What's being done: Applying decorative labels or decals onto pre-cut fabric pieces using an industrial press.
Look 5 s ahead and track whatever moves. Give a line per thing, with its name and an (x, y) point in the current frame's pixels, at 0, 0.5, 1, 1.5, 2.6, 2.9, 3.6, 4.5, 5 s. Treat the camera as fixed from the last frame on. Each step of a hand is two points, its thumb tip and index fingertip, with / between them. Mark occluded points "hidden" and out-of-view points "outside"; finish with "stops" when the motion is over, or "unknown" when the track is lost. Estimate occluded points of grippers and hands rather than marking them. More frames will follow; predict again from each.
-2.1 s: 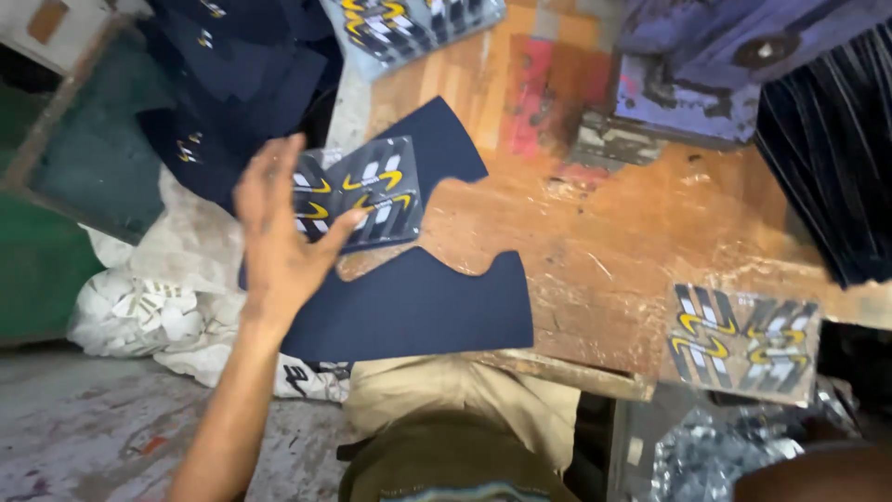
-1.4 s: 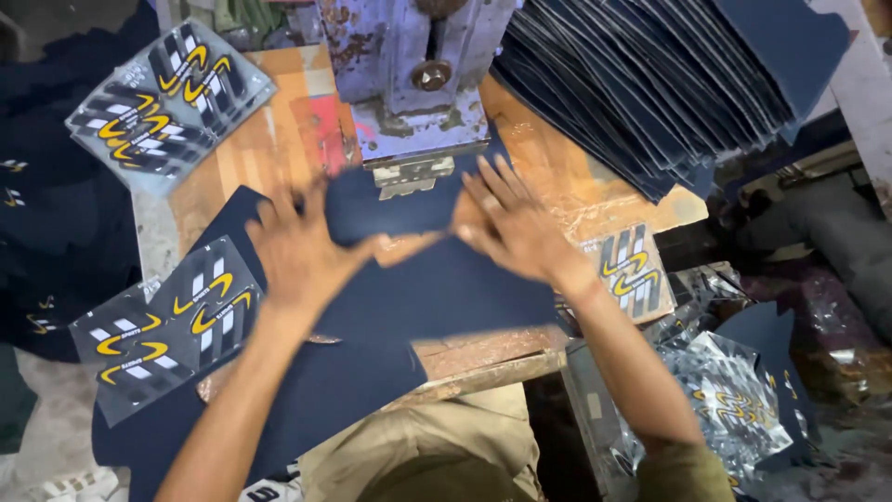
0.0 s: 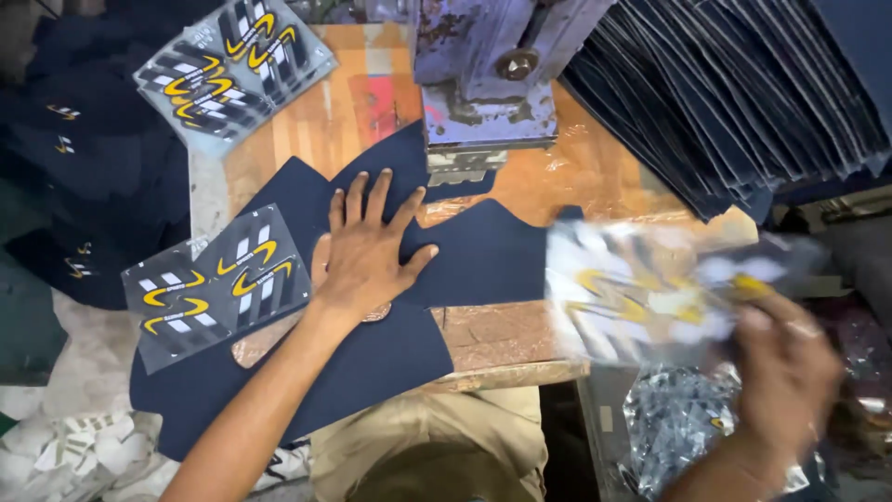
navy fabric shoe upper: (293, 383) (293, 383) (293, 383) (293, 383) (298, 400) (301, 398) (219, 373) (91, 179) (91, 179)
navy fabric shoe upper: (446, 251) (448, 249) (440, 234) (454, 232) (371, 287) (371, 287) (371, 287) (442, 256) (452, 256)
clear sheet of yellow-white decals: (216, 286) (216, 286) (216, 286) (216, 286) (237, 312) (226, 338) (389, 362) (650, 268) (657, 288)
clear sheet of yellow-white decals: (655, 293) (415, 143) (415, 132) (414, 131) (397, 154) stops
left hand: (431, 249)/(419, 189) (435, 242)/(424, 194) (435, 239)/(409, 171) (437, 238)/(413, 169) (238, 287)/(193, 283) (249, 276)/(224, 269) (350, 386)/(340, 341) (365, 309)/(336, 252) (374, 198)/(327, 144)
right hand: (727, 313)/(724, 298) (508, 167)/(509, 158) (498, 176)/(503, 159) (500, 175)/(504, 158) (489, 298)/(488, 287) (310, 285)/(283, 254) (455, 364)/(434, 335) (591, 275)/(598, 276) (598, 279)/(609, 270)

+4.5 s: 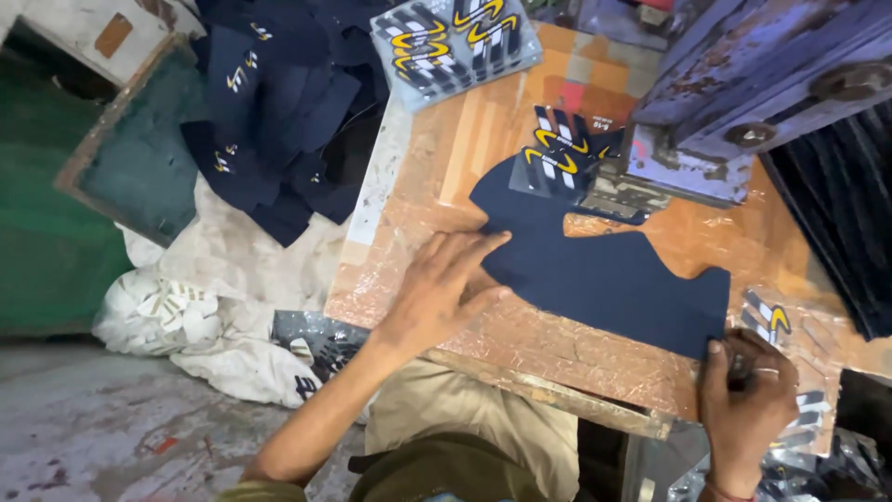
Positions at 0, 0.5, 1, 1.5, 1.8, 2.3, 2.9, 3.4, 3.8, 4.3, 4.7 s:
navy fabric shoe upper: (585, 272) (611, 275) (614, 293) (416, 313) (443, 323) (418, 321) stops
navy fabric shoe upper: hidden hidden hidden outside outside (590, 332) (605, 278) (612, 273) (613, 270) (609, 267) (610, 260)
clear sheet of yellow-white decals: (787, 370) (787, 393) (787, 393) (787, 393) (787, 393) (787, 393) (787, 393) (787, 393) (809, 437) (651, 194) (664, 198)
clear sheet of yellow-white decals: (574, 160) (574, 160) (587, 182) (381, 212) (388, 225) (393, 215) stops
left hand: (504, 291)/(500, 231) (542, 196)/(521, 133) (569, 197)/(569, 115) (361, 240)/(308, 165) (471, 252)/(449, 164) (576, 295)/(574, 215) (594, 220)/(573, 141) (581, 230)/(586, 180) (586, 274)/(597, 213) (591, 265)/(599, 206) (593, 248)/(598, 184)
right hand: (721, 350)/(728, 354) (733, 357)/(749, 354) (756, 365)/(770, 357) outside outside (606, 435)/(605, 397) (670, 243)/(711, 206) (758, 412)/(861, 438) (882, 447)/outside (714, 230)/(724, 201) (743, 211)/(754, 187)

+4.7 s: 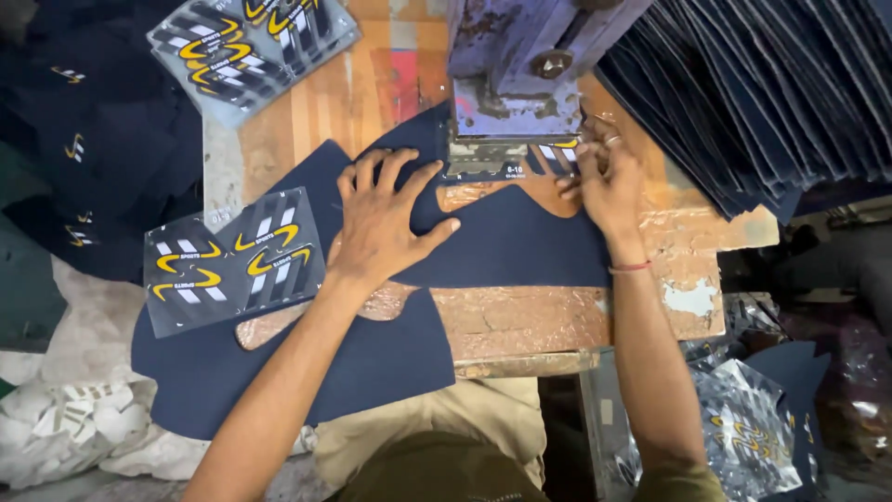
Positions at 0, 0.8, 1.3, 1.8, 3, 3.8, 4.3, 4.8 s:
navy fabric shoe upper: (293, 363) (293, 363) (293, 363) (329, 377) (222, 333) (95, 163) stops
navy fabric shoe upper: (467, 237) (474, 237) (465, 235) (458, 251) (458, 251) (458, 251) (455, 247) (314, 365)
clear sheet of yellow-white decals: (516, 151) (517, 151) (524, 144) (520, 155) (520, 155) (520, 155) (520, 155) (291, 258)
clear sheet of yellow-white decals: (234, 261) (234, 261) (234, 261) (249, 320) (651, 274) (641, 278) (670, 289) (694, 310)
left hand: (453, 227)/(433, 164) (457, 225)/(441, 169) (405, 221)/(397, 163) (236, 286)/(199, 287) (173, 352)/(143, 307) (364, 274)/(338, 220) (443, 146)/(428, 116) (233, 291)/(180, 264)
right hand: (579, 144)/(583, 117) (583, 143)/(588, 116) (588, 178)/(604, 154) (455, 311)/(446, 289) (666, 225)/(703, 199) (622, 285)/(624, 290) (694, 284)/(702, 282) outside

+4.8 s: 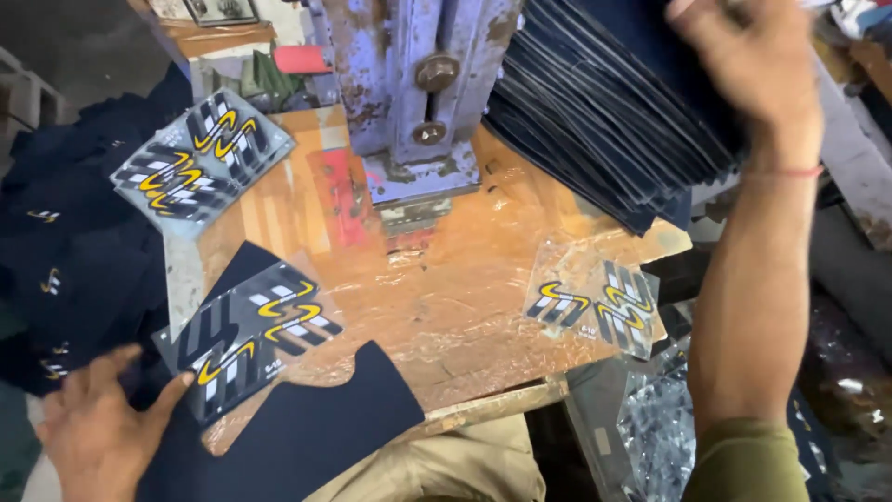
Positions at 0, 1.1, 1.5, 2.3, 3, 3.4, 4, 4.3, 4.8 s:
navy fabric shoe upper: (286, 432) (252, 439) (252, 439) (252, 439) (252, 439) (252, 439) (252, 439) (252, 439) (236, 442)
navy fabric shoe upper: (669, 49) (409, 286) (418, 288) (393, 286) (372, 291) (365, 273) (378, 269) (385, 285) (368, 299)
clear sheet of yellow-white decals: (251, 335) (218, 342) (218, 342) (218, 342) (218, 342) (218, 342) (218, 342) (218, 342) (228, 402)
clear sheet of yellow-white decals: (592, 297) (592, 297) (592, 297) (675, 323) (432, 203) (426, 203) (428, 203) (430, 211) (430, 211)
left hand: (198, 376)/(143, 360) (378, 248)/(333, 187) (389, 248)/(338, 196) (391, 298)/(371, 251) (395, 289)/(363, 239) (393, 280)/(366, 231) (395, 281)/(369, 232) (373, 290)/(352, 241) (199, 398)/(176, 383)
right hand: (698, 22)/(708, 4) (435, 239)/(448, 198) (448, 228)/(463, 194) (703, 336)/(717, 334) (492, 198)/(489, 178) (492, 194)/(488, 171) (494, 195)/(492, 170) (500, 208)/(502, 194) (459, 379)/(462, 306)

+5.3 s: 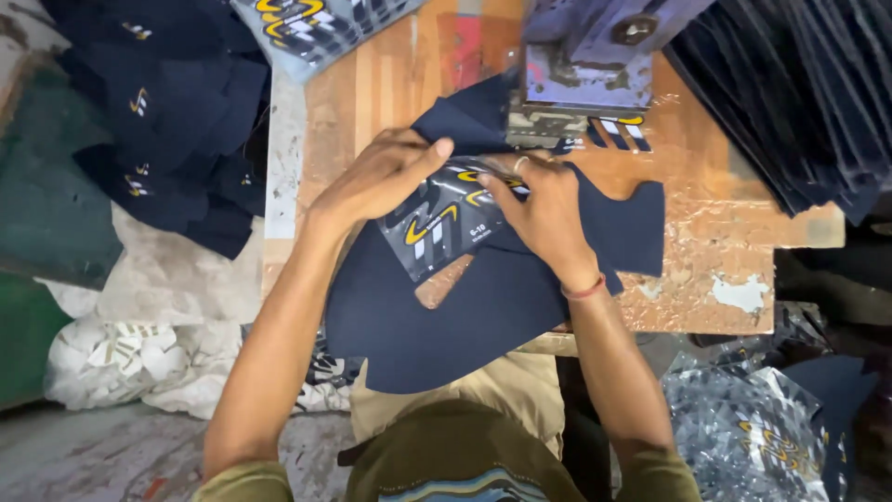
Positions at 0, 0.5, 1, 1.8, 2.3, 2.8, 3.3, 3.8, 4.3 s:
navy fabric shoe upper: (446, 307) (438, 284) (194, 60) stops
navy fabric shoe upper: (592, 223) (592, 223) (592, 223) (592, 223) (531, 185) (428, 242) (352, 285) (340, 289) (340, 289)
navy fabric shoe upper: hidden hidden hidden hidden hidden outside (701, 179) (532, 237) (520, 201)
clear sheet of yellow-white decals: (446, 216) (594, 289) (605, 228) hidden hidden hidden hidden hidden hidden
clear sheet of yellow-white decals: (592, 132) (592, 132) (592, 132) (592, 132) (592, 132) (466, 127) (368, 173) (340, 177) (340, 177)
clear sheet of yellow-white decals: hidden hidden hidden (528, 180) (685, 275) (756, 273) stops
left hand: (443, 153)/(426, 183) (389, 273)/(338, 179) (276, 119)/(245, 81) (489, 247)/(524, 218) (486, 62)/(466, 28) (381, 153)/(350, 123) (397, 163)/(419, 104) (523, 195)/(498, 93) (517, 134)/(496, 52)
right hand: (488, 184)/(487, 171) (635, 294)/(647, 270) (669, 243)/(684, 229) (693, 264)/(659, 233) (748, 278)/(764, 262) outside (755, 284)/(738, 244) (595, 208)/(626, 145) (606, 137)/(638, 93)

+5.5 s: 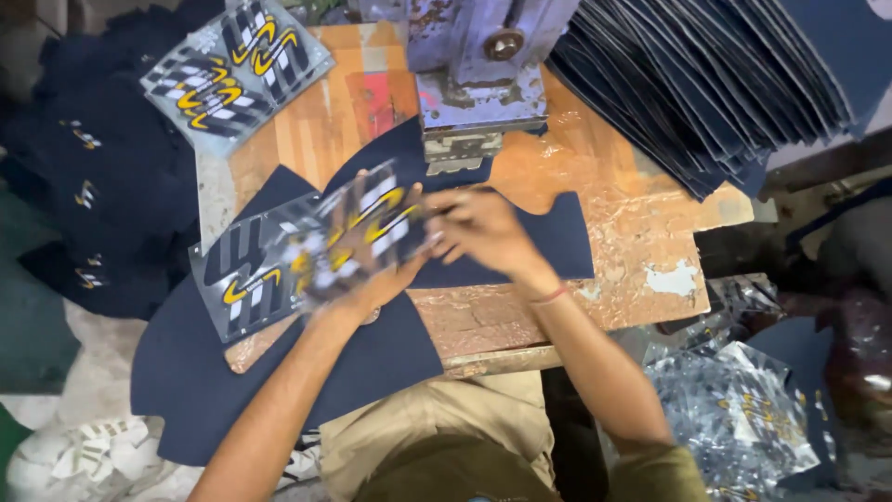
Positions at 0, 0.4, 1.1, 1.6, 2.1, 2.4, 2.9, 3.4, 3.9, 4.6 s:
navy fabric shoe upper: (286, 376) (286, 376) (286, 376) (286, 376) (284, 384) (361, 317) (373, 361) (251, 347) (57, 171) (57, 171)
navy fabric shoe upper: (460, 244) (457, 240) (455, 239) (454, 250) (436, 243) stops
clear sheet of yellow-white decals: (265, 272) (265, 272) (265, 272) (265, 272) (257, 286) (375, 308) (364, 284) (572, 255) (592, 269) hidden
clear sheet of yellow-white decals: (365, 230) (412, 144) (406, 141) (407, 151) stops
clear sheet of yellow-white decals: hidden hidden hidden hidden hidden hidden hidden (250, 97) (249, 90) (491, 275)
left hand: (428, 245)/(417, 192) (439, 247)/(406, 185) (437, 247)/(404, 184) (440, 250)/(410, 185) (209, 290)/(187, 289) (309, 304)/(284, 244) (362, 220)/(375, 239) (187, 363)/(136, 323) (267, 135)/(227, 102) (457, 343)/(488, 301)
right hand: (442, 222)/(433, 202) (497, 167)/(500, 160) (491, 174)/(497, 156) (497, 178)/(497, 164) (539, 289)/(544, 266) (442, 307)/(474, 207) (420, 330)/(412, 323) (617, 256)/(630, 237) (636, 276)/(642, 258) (577, 273)/(562, 247)

